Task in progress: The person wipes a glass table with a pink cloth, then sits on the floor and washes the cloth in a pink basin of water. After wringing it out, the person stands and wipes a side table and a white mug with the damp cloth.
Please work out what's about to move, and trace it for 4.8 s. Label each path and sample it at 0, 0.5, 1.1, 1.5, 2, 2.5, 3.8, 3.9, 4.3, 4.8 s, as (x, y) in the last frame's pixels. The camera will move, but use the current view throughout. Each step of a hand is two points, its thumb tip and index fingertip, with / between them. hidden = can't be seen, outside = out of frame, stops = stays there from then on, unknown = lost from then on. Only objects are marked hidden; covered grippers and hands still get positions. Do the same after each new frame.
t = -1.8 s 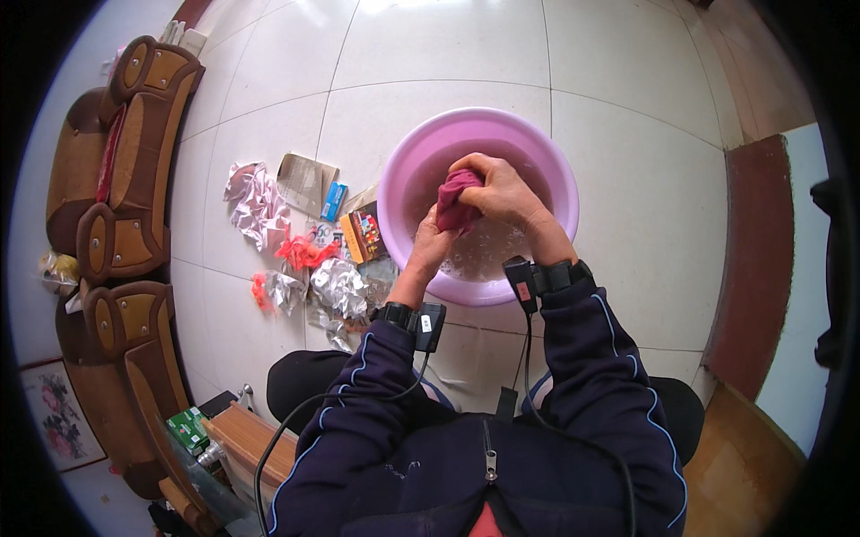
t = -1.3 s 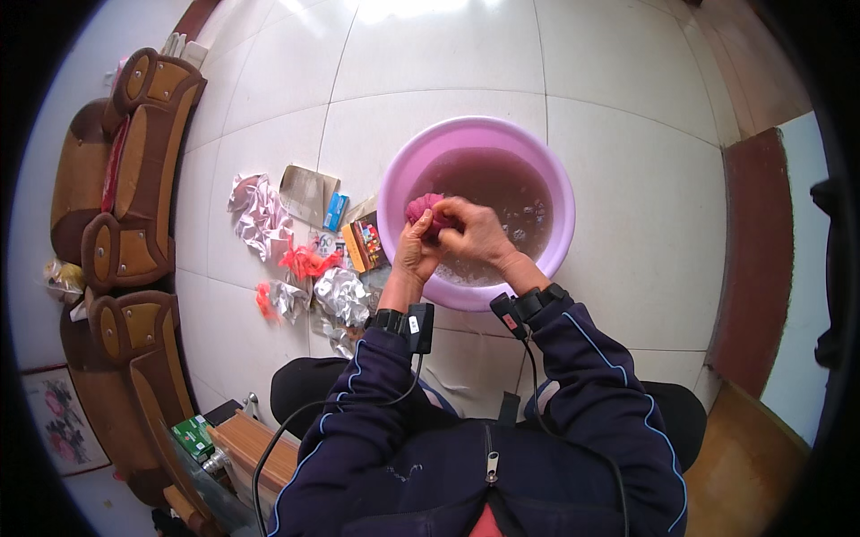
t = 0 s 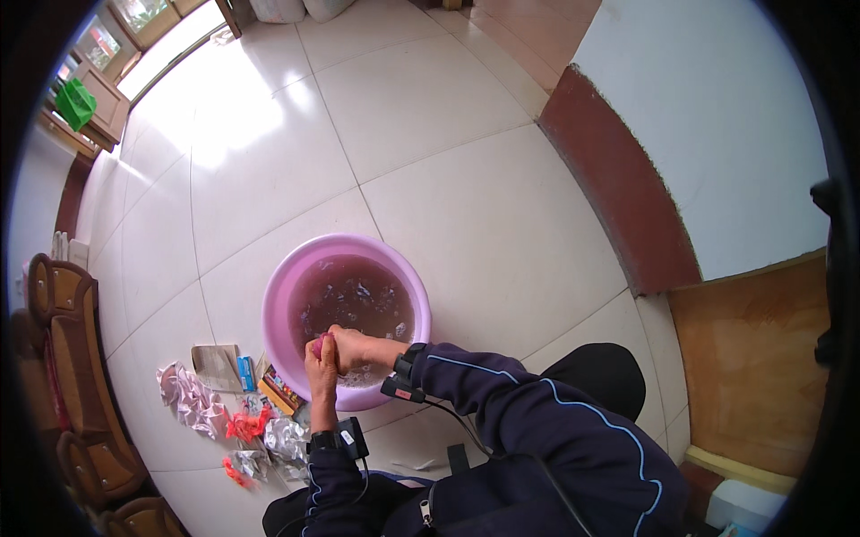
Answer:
pink cloth: (318, 346) (327, 349) (339, 352) (348, 354) (331, 349) hidden (325, 360) (326, 369) (322, 380) (333, 466)
left hand: (327, 335)/(328, 337) (323, 347)/(341, 354) (329, 341)/(325, 306) (356, 356)/(347, 338) (351, 360)/(335, 326) (353, 351)/(343, 347) (351, 368)/(341, 357) (353, 380)/(340, 363) (355, 392)/(334, 377) (370, 489)/(346, 452)
right hand: (338, 375)/(333, 342) (342, 359)/(341, 351) (328, 349)/(318, 341) (358, 383)/(359, 369) (343, 373)/(337, 362) (351, 355)/(349, 353) (323, 360)/(329, 352) (324, 365)/(329, 358) (321, 371)/(324, 365) (350, 479)/(315, 436)

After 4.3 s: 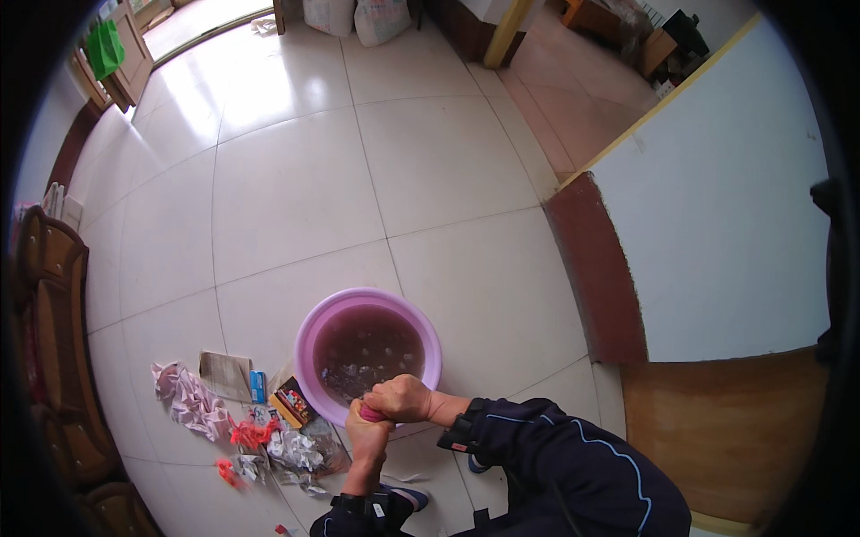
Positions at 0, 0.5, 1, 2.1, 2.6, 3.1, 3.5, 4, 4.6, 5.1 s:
pink cloth: (370, 412) (391, 477) (557, 502) (733, 525) hidden hidden hidden hidden hidden hidden
left hand: (393, 422)/(377, 410) (417, 491)/(395, 467) (583, 529)/(558, 476) (736, 513)/(741, 502) unknown
right hand: (373, 406)/(375, 402) (402, 485)/(383, 457) (579, 507)/(541, 482) outside unknown

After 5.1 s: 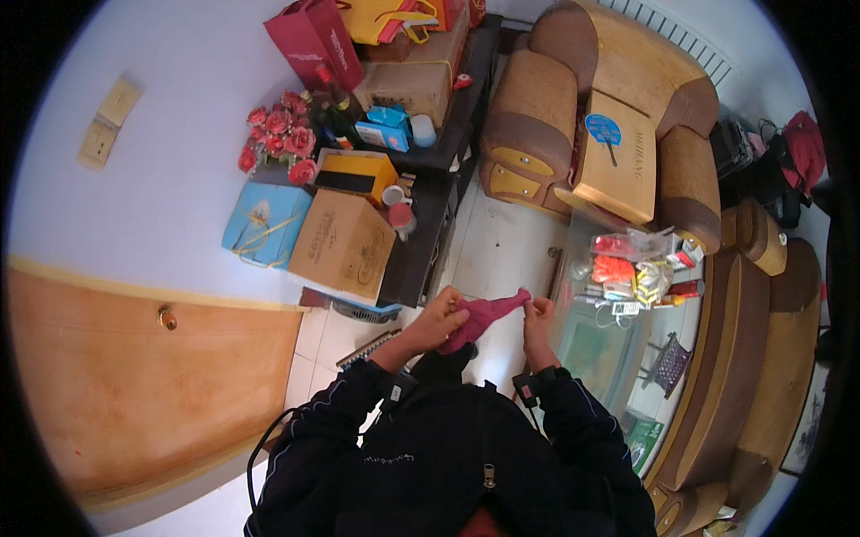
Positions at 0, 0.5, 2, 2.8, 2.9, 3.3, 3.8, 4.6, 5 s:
pink cloth: (480, 317) (481, 251) (343, 174) (320, 259) (322, 250) (317, 185) (258, 204) (250, 259) (267, 233)
left hand: (466, 314)/(464, 307) (480, 292)/(477, 284) (379, 346)/(377, 347) (398, 391)/(399, 393) (397, 388)/(398, 391) (394, 375)/(395, 376) (380, 408)/(383, 410) (354, 408)/(356, 409) (351, 398)/(352, 398)
right hand: (528, 304)/(533, 300) (465, 259)/(466, 242) (330, 167)/(323, 174) (335, 265)/(317, 263) (339, 255)/(320, 252) (320, 190)/(311, 183) (260, 209)/(256, 202) (254, 250)/(248, 252) (285, 239)/(275, 231)

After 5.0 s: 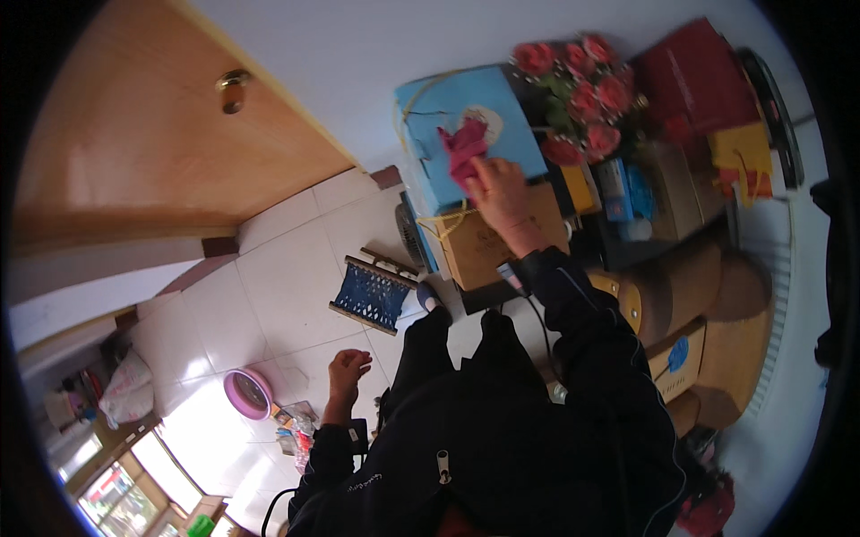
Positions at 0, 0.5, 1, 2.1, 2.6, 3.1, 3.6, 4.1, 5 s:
pink cloth: (465, 150) (512, 331) (573, 267) (509, 275) (463, 296) (486, 294) (439, 330) (408, 242) (499, 354)
left hand: (361, 355)/(360, 353) (393, 353)/(391, 351) (422, 375)/(418, 374) (383, 386)/(380, 385) (360, 400)/(359, 400) (357, 402)/(355, 402) (364, 386)/(362, 384) (359, 386)/(357, 384) (419, 358)/(418, 345)
right hand: (474, 181)/(477, 163) (516, 325)/(513, 317) (575, 263)/(585, 255) (499, 281)/(513, 272) (459, 301)/(459, 291) (494, 297)/(496, 284) (443, 329)/(444, 321) (411, 252)/(410, 239) (502, 354)/(506, 346)

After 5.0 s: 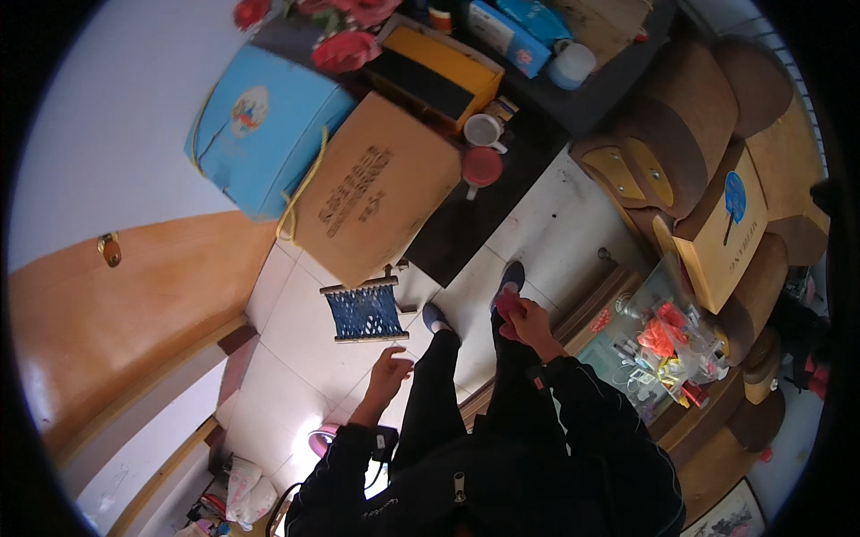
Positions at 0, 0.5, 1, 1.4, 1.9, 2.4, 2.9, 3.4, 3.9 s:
pink cloth: (509, 311) (563, 285) (552, 272) (546, 267) (564, 226) (512, 214) (548, 214) (527, 233) (493, 225)
mug with red lid: (481, 168) (481, 168) (481, 168) (484, 176) (502, 210) (511, 224) (513, 228) (497, 248) (486, 249)
left hand: (409, 363)/(404, 349) (477, 265)/(465, 240) (478, 209)/(463, 197) (476, 213)/(474, 210) (492, 249)/(490, 244) (518, 257)/(518, 259) (505, 266)/(505, 269) (493, 282)/(496, 281) (487, 285)/(485, 290)
right hand: (511, 311)/(515, 298) (563, 280)/(564, 271) (554, 267)/(555, 260) (549, 262)/(549, 256) (565, 226)/(566, 218) (521, 225)/(517, 203) (544, 204)/(543, 197) (524, 223)/(520, 217) (500, 227)/(497, 217)

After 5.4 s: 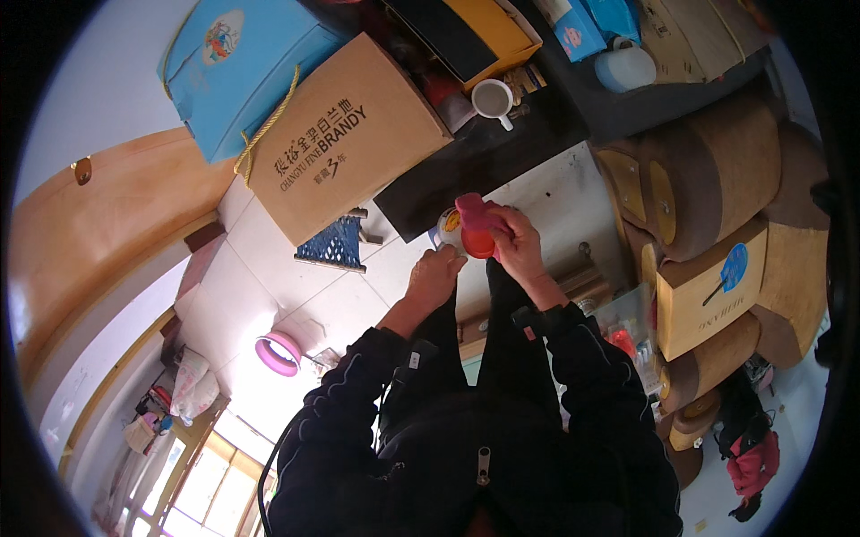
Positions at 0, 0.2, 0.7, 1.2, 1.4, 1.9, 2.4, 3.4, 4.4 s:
pink cloth: (476, 217) (495, 196) (495, 230) (472, 142) (471, 135) (459, 163) (520, 135) (518, 143) (499, 135)
mug with red lid: (468, 235) (477, 241) (456, 255) (401, 209) stops
white mug: (492, 99) (492, 99) (492, 99) (492, 99) (492, 99) (492, 99) (492, 99) (490, 114) (457, 241)
left hand: (461, 260)/(451, 259) (459, 267)/(449, 265) (438, 279)/(440, 271) (399, 234)/(401, 229) (396, 235)/(400, 224) (392, 250)/(384, 235) (456, 238)/(454, 224) (491, 147)/(496, 146) (452, 271)/(462, 274)
right hand: (495, 224)/(493, 206) (496, 214)/(493, 203) (496, 223)/(494, 226) (466, 169)/(481, 136) (462, 165)/(469, 132) (468, 180)/(454, 161) (526, 160)/(523, 136) (520, 168)/(517, 145) (492, 151)/(493, 126)

